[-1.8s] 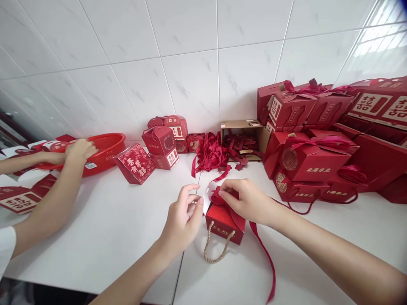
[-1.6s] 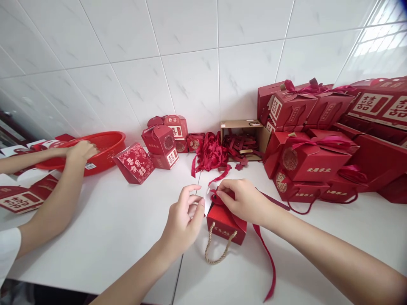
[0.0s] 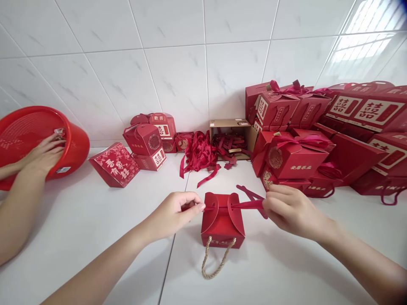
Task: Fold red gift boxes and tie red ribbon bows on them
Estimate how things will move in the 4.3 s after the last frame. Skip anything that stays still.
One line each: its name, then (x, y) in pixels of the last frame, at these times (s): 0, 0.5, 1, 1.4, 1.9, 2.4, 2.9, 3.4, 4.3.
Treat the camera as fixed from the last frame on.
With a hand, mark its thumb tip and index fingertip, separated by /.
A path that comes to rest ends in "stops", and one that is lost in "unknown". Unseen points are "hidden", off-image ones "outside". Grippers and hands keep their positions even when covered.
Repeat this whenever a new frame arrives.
red satin ribbon: (235, 206) (232, 210) (230, 207) (228, 207) (236, 206) (243, 196) (244, 190) (236, 134) (227, 193)
left hand: (205, 205)/(200, 217) (186, 214)/(184, 219) (190, 218)/(189, 209) (177, 210)/(171, 213) (170, 185)/(171, 185) (202, 148)/(205, 140) (214, 138)/(225, 141) (241, 141)/(234, 166) (167, 177)/(175, 166)
right hand: (267, 202)/(273, 218) (261, 225)/(254, 229) (268, 198)/(259, 202) (266, 200)/(264, 203) (291, 177)/(278, 176) (257, 146)/(252, 151) (259, 134)/(251, 136) (240, 148)/(229, 151) (305, 185)/(314, 204)

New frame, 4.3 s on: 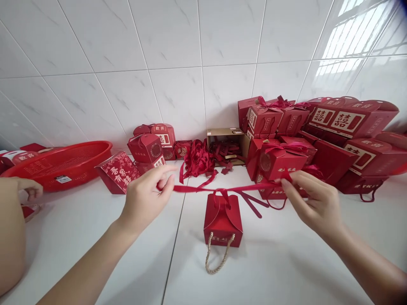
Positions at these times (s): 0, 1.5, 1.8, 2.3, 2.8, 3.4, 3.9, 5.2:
red gift box with gold rope handle: (223, 220) (232, 236) (231, 237) (225, 234) (225, 233) (228, 229) (381, 166) (311, 160)
red satin ribbon: (223, 191) (226, 212) (227, 212) (224, 218) (223, 216) (224, 214) (384, 135) (315, 142)
left hand: (173, 179)/(179, 170) (219, 212)/(226, 216) (215, 222)/(238, 211) (211, 211)/(216, 217) (216, 203)/(208, 208) (217, 198)/(211, 208) (230, 201)/(228, 187) (275, 181)/(266, 165)
right hand: (284, 182)/(292, 197) (224, 215)/(229, 220) (231, 227)/(235, 224) (240, 227)/(244, 225) (243, 240)/(249, 235) (242, 257)/(242, 231) (392, 170)/(406, 149) (300, 178)/(300, 170)

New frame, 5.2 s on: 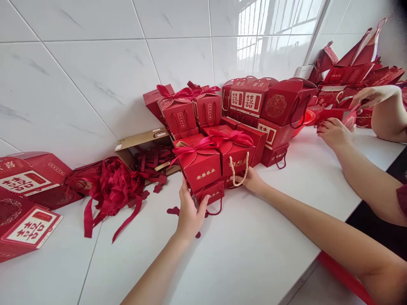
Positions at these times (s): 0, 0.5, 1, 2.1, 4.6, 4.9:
red gift box with gold rope handle: (235, 154) (239, 160) (239, 156) (203, 190) stops
red satin ribbon: (232, 136) (236, 140) (234, 139) (183, 175) stops
red gift box with red cord handle: (10, 216) (10, 216) (10, 216) (10, 216) (3, 215) outside
right hand: (230, 178)/(231, 166) (240, 190)/(237, 162) (237, 175)/(236, 159) unknown

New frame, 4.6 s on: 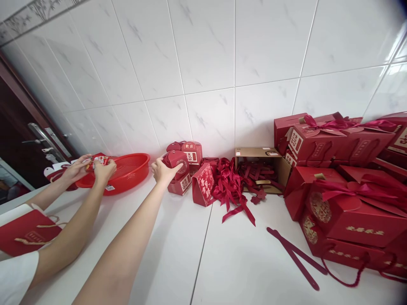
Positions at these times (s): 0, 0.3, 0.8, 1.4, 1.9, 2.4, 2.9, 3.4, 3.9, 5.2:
red gift box with red cord handle: (176, 164) (168, 160) (230, 262) (247, 274) (248, 277) (249, 282) (245, 277) (245, 285) (249, 293) (266, 298)
red satin ribbon: hidden hidden outside outside outside outside (269, 278) (259, 278) (254, 283) (269, 283)
left hand: (177, 162)/(164, 158) (165, 158)/(152, 155) (235, 296)/(190, 234) (220, 277)/(232, 273) (243, 252)/(251, 263) (244, 239)/(246, 232) (226, 241)/(224, 233) (222, 244)/(219, 229) (222, 243)/(219, 260) (211, 271)/(223, 283)

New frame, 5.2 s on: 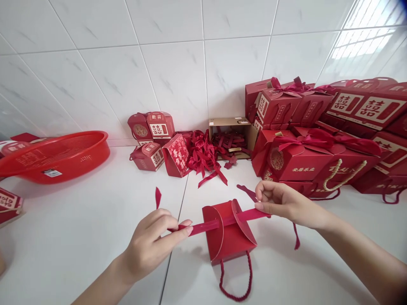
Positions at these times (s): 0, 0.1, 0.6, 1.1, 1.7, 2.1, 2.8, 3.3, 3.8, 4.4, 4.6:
red gift box with red cord handle: (229, 230) (229, 231) (227, 233) (227, 233) (227, 233) (227, 233) (227, 233) (227, 233) (227, 233) (237, 232) (240, 235)
red satin ribbon: (232, 220) (232, 220) (229, 220) (227, 217) (245, 217) (249, 206) (220, 187) (225, 212) (227, 217) (236, 219) (235, 221)
left hand: (183, 225)/(193, 231) (185, 228)/(196, 234) (203, 260)/(210, 250) (145, 216)/(158, 208) (183, 146)/(196, 140) (216, 146)/(227, 175) (220, 179)/(213, 201) (141, 235)/(142, 226) (211, 222)/(204, 221) (204, 236)/(208, 241) (221, 219)/(231, 221)
right hand: (252, 204)/(261, 205) (250, 208)/(257, 209) (255, 228)/(274, 248) (281, 194)/(277, 196) (278, 145)/(273, 152) (253, 132)/(243, 146) (247, 185)/(223, 194) (301, 201)/(304, 210) (248, 209)/(253, 217) (266, 208)/(272, 222) (245, 214)/(250, 224)

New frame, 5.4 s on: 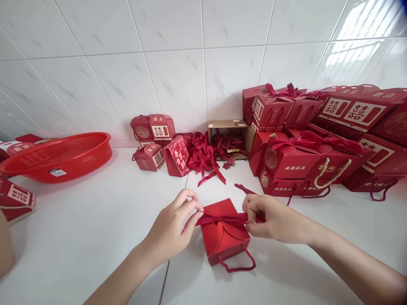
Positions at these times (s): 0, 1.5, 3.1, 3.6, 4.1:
red gift box with red cord handle: (224, 231) (222, 239) (279, 163) (304, 128) (310, 125)
red satin ribbon: (221, 219) (214, 216) (287, 142) (310, 106) (313, 104)
right hand: (252, 229)/(259, 227) (222, 224)/(226, 227) (298, 191)/(274, 132) (308, 129)/(303, 104) (337, 110)/(373, 53)

